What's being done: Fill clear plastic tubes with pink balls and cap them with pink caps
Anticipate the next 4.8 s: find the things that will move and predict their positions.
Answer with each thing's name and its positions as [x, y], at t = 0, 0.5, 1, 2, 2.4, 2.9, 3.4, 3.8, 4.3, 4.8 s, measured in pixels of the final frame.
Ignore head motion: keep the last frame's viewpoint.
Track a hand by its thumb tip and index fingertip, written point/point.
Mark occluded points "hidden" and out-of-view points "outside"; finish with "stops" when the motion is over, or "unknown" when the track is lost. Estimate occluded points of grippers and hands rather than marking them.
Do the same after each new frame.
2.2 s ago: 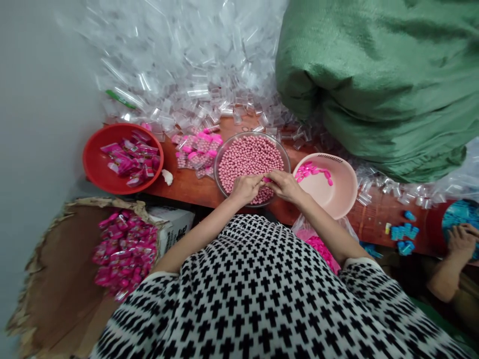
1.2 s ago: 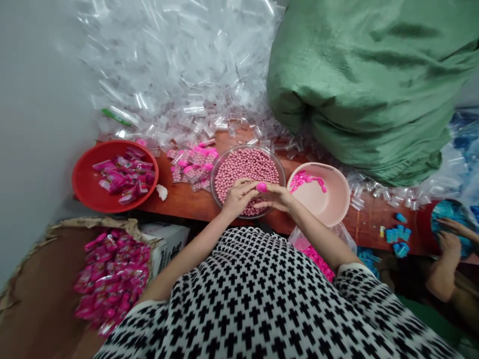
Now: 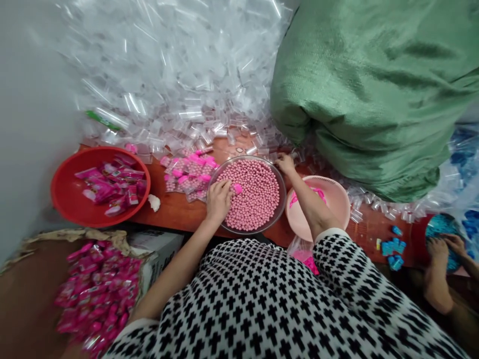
clear plastic tube: [233, 191] [243, 192] hidden hidden hidden hidden hidden hidden hidden hidden
clear plastic tube: [274, 158] [265, 190] [259, 190] [248, 198] [256, 206] [246, 202] [262, 206] [271, 208] [283, 211] [274, 210]
pink flip cap: hidden hidden hidden hidden hidden hidden hidden hidden [289, 218] [285, 206]
left hand: [231, 191]/[233, 182] [241, 195]/[244, 191] [204, 182]/[196, 171] [250, 205]/[248, 190] [256, 210]/[256, 196] [252, 206]/[247, 196] [268, 207]/[265, 199] [277, 209]/[273, 201] [286, 212]/[284, 206] [272, 213]/[272, 204]
right hand: [276, 161]/[276, 155] [268, 191]/[263, 187] [261, 191]/[257, 187] [250, 211]/[248, 193] [260, 216]/[257, 205] [263, 208]/[263, 199] [322, 197]/[324, 193] [324, 193]/[325, 191] [287, 213]/[285, 205] [284, 212]/[281, 198]

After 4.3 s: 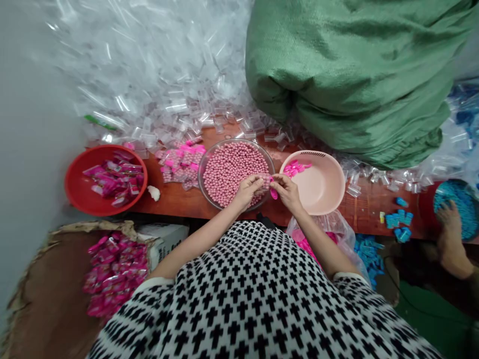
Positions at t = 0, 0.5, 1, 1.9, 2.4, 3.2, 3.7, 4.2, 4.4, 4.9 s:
clear plastic tube: [264, 182] [255, 181] [247, 184] [235, 186] [194, 160] hidden hidden hidden hidden hidden
pink flip cap: [273, 189] [265, 176] [252, 182] [240, 180] [200, 153] hidden hidden hidden hidden hidden
clear plastic tube: hidden hidden hidden hidden hidden [231, 123] [224, 161] [243, 174] [234, 176] [229, 174]
left hand: [265, 180]/[267, 178] [252, 182]/[254, 177] [251, 184]/[254, 179] [237, 182]/[241, 179] [194, 158]/[196, 153] [196, 166]/[197, 159] [221, 168]/[224, 161] [216, 180]/[215, 173] [211, 182]/[212, 176] [229, 179]/[231, 171]
right hand: [269, 185]/[269, 178] [263, 180]/[260, 169] [254, 186]/[248, 178] [239, 178]/[238, 181] [229, 133]/[228, 134] [229, 128]/[231, 126] [224, 165]/[221, 151] [240, 172]/[243, 175] [233, 177]/[230, 178] [231, 180]/[229, 169]

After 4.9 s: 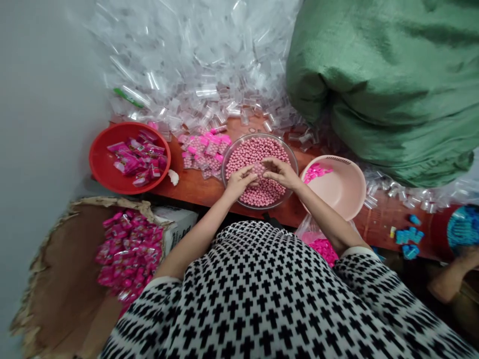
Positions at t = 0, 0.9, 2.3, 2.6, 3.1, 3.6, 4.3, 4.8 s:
clear plastic tube: [258, 170] [257, 188] [273, 176] [270, 173] [263, 180] [260, 176] [264, 183] [258, 175]
pink flip cap: hidden hidden [280, 185] [277, 168] [269, 177] [265, 170] [271, 177] [265, 167]
left hand: [258, 175]/[257, 167] [263, 186]/[258, 179] [275, 173]/[271, 170] [270, 178]/[271, 171] [266, 179]/[270, 176] [263, 174]/[264, 169] [266, 181]/[267, 175] [257, 172]/[260, 169]
right hand: [262, 177]/[259, 164] [288, 188]/[288, 182] [279, 182]/[276, 174] [276, 174]/[277, 166] [267, 181]/[272, 180] [265, 176]/[264, 167] [276, 171]/[268, 175] [254, 168]/[253, 171]

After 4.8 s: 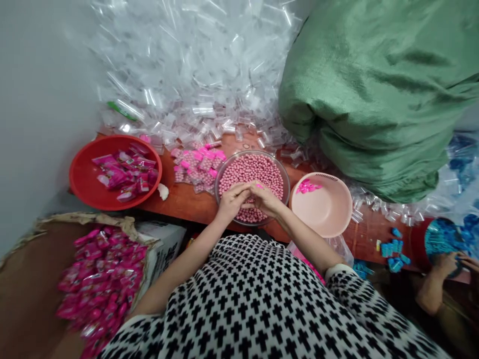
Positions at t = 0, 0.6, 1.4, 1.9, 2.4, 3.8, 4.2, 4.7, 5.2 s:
clear plastic tube: hidden hidden [253, 187] [253, 192] [253, 195] [291, 201] [275, 196] [265, 200] [261, 202]
pink flip cap: hidden hidden hidden hidden hidden hidden [280, 206] [271, 198] [267, 199]
left hand: [251, 191]/[254, 187] [203, 160]/[202, 156] [229, 189]/[230, 181] [252, 194]/[252, 186] [255, 195]/[252, 187] [294, 204]/[289, 197] [275, 199]/[272, 191] [265, 200]/[268, 194] [264, 202]/[268, 197]
right hand: [249, 188]/[247, 189] [269, 153]/[269, 148] [249, 188]/[246, 186] [256, 199]/[255, 186] [266, 201]/[264, 196] unknown

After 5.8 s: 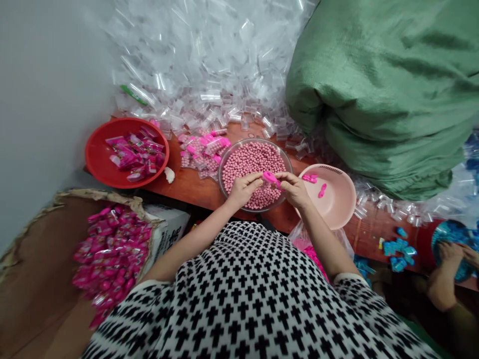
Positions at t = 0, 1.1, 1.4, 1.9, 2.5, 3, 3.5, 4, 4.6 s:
clear plastic tube: [263, 181] [252, 175] [246, 165] hidden hidden hidden hidden hidden hidden
pink flip cap: [271, 178] [257, 170] [251, 159] [189, 132] hidden hidden hidden hidden hidden
clear plastic tube: hidden hidden hidden [267, 128] [250, 174] [256, 175] [260, 180] [270, 182] [277, 180]
pink flip cap: hidden [301, 187] [301, 187] [301, 187] [301, 187] [301, 187] [301, 187] [301, 182] [281, 184]
left hand: [265, 181]/[267, 175] [250, 171]/[255, 167] [244, 163]/[248, 160] [200, 141]/[196, 135] [232, 167]/[235, 160] [253, 178]/[253, 171] [260, 181]/[256, 176] [273, 186]/[269, 180] [282, 183]/[279, 178]
right hand: [279, 184]/[274, 177] [258, 164]/[253, 169] [249, 152]/[246, 158] [270, 126]/[268, 128] [251, 177]/[250, 179] [259, 179]/[257, 171] [279, 182]/[276, 178] [302, 184]/[302, 183] [282, 188]/[279, 176]

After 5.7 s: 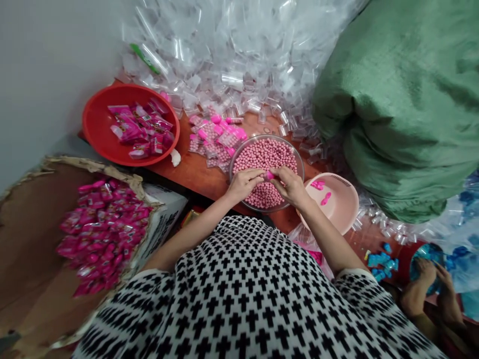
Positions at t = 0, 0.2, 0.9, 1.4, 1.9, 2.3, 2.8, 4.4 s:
clear plastic tube: [263, 177] [263, 180] [270, 187] [272, 182] [265, 180] [253, 164] hidden hidden
pink flip cap: [269, 176] [268, 178] [276, 185] [282, 179] [270, 175] [260, 160] hidden hidden
left hand: [264, 178]/[268, 175] [264, 180]/[268, 177] [274, 189]/[275, 189] [274, 184]/[275, 176] [267, 176]/[271, 174] [253, 161]/[255, 157] [221, 139]/[217, 127] [295, 256]/[294, 243]
right hand: [270, 180]/[266, 173] [270, 182]/[266, 175] [279, 192]/[273, 182] [296, 183]/[286, 176] [270, 169]/[267, 173] [269, 148]/[254, 158] [320, 192]/[318, 192] [302, 271]/[305, 275]

